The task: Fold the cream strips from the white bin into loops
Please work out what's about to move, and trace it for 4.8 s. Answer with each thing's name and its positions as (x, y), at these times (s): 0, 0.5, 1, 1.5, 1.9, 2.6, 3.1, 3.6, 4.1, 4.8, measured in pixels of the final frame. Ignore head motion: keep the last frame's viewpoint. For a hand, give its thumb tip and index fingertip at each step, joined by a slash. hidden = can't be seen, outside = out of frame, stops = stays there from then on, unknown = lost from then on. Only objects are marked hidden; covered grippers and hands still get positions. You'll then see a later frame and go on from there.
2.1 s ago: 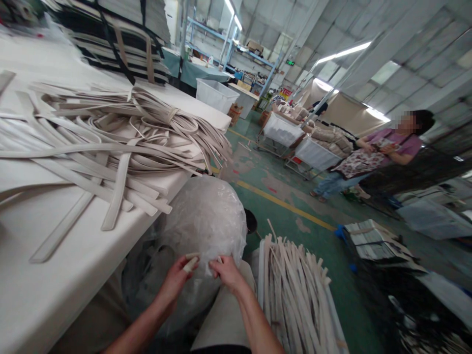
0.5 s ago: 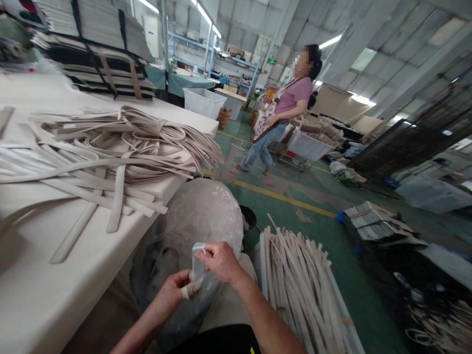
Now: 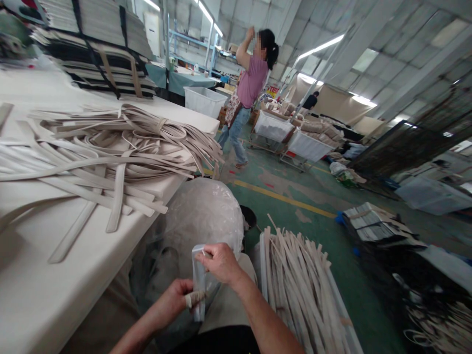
narrow clear plastic sleeve: (198, 281) (197, 268) (183, 265) (185, 267) (187, 268) (185, 268) (187, 263) (179, 257) (176, 262) (178, 264)
left hand: (208, 295)/(200, 308) (201, 285)/(195, 299) (187, 263)/(190, 267) (191, 268)/(193, 274) (196, 272)/(201, 282) (201, 275)/(201, 278) (203, 269)/(210, 275) (203, 268)/(210, 269) (195, 261)/(204, 256) (197, 264)/(209, 264)
right hand: (196, 257)/(207, 268) (203, 249)/(207, 264) (183, 299)/(181, 316) (182, 308)/(182, 312) (182, 307)/(183, 307) (185, 298)/(184, 295) (208, 281)/(203, 261) (213, 276)/(207, 257) (224, 272)/(218, 253) (218, 272)/(208, 259)

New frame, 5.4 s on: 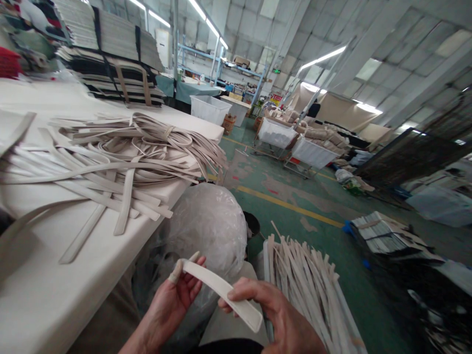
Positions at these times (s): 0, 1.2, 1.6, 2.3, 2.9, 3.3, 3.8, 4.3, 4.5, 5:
cream fabric strip: (220, 286) (223, 279) (224, 279) (212, 282) (208, 281) (214, 279) (208, 282) (208, 273) stops
narrow clear plastic sleeve: (183, 265) (182, 274) (182, 273) (180, 276) (178, 277) (181, 277) (181, 282) (180, 272) (180, 272) (185, 274)
left hand: (187, 262)/(197, 255) (197, 271)/(210, 289) (195, 270)/(208, 293) (198, 274)/(212, 299) (198, 276)/(210, 301) (203, 277)/(209, 305) (203, 281)/(207, 312) (195, 271)/(197, 289) (195, 272)/(196, 295) (203, 275)/(205, 287)
right hand: outside/(227, 299) (248, 270)/(240, 275) (247, 271)/(239, 280) (225, 273)/(217, 282) (217, 274)/(210, 282) (229, 272)/(222, 279) (216, 271)/(207, 279) (217, 281)/(216, 282) (216, 284)/(215, 285) (215, 283)/(213, 286)

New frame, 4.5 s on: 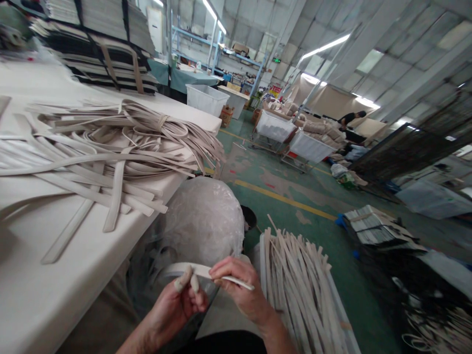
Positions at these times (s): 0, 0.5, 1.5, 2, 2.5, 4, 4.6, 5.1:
cream fabric strip: (206, 271) (207, 272) (200, 285) (207, 298) (211, 298) (208, 271) (183, 275) (190, 270)
narrow clear plastic sleeve: (176, 268) (182, 270) (173, 263) (181, 264) (193, 284) (217, 295) (210, 303) (204, 310)
left hand: (192, 268)/(193, 291) (200, 271)/(202, 282) (196, 273)/(196, 271) (196, 273)/(199, 277) (179, 259)/(186, 253) (188, 257)/(201, 256) (183, 257)/(191, 256) (184, 263)/(191, 245)
right hand: (213, 281)/(212, 282) (213, 280)/(210, 283) (207, 304)/(202, 307) (198, 304)/(191, 294) (229, 301)/(224, 303) (205, 266)/(197, 278) (179, 295)/(179, 306) (192, 280)/(188, 296)

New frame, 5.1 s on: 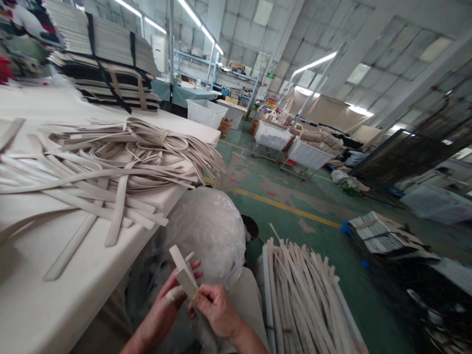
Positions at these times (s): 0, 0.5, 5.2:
cream fabric strip: (190, 285) (184, 293) hidden
large translucent plastic bag: (193, 245) (193, 245) (196, 264)
left hand: (184, 278)/(191, 259) (177, 265)/(188, 267) (155, 269)/(160, 270)
right hand: (192, 296)/(188, 314) (186, 299)/(181, 311) (227, 283)/(224, 279)

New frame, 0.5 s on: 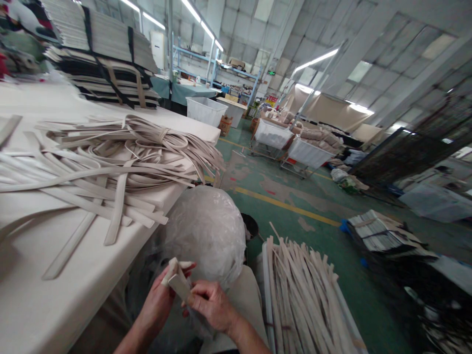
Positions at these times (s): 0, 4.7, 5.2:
large translucent plastic bag: (193, 244) (195, 262) (197, 255)
left hand: (177, 264)/(188, 265) (155, 267)/(160, 268) unknown
right hand: (186, 297)/(181, 309) (227, 281)/(224, 277) (237, 274)/(233, 271)

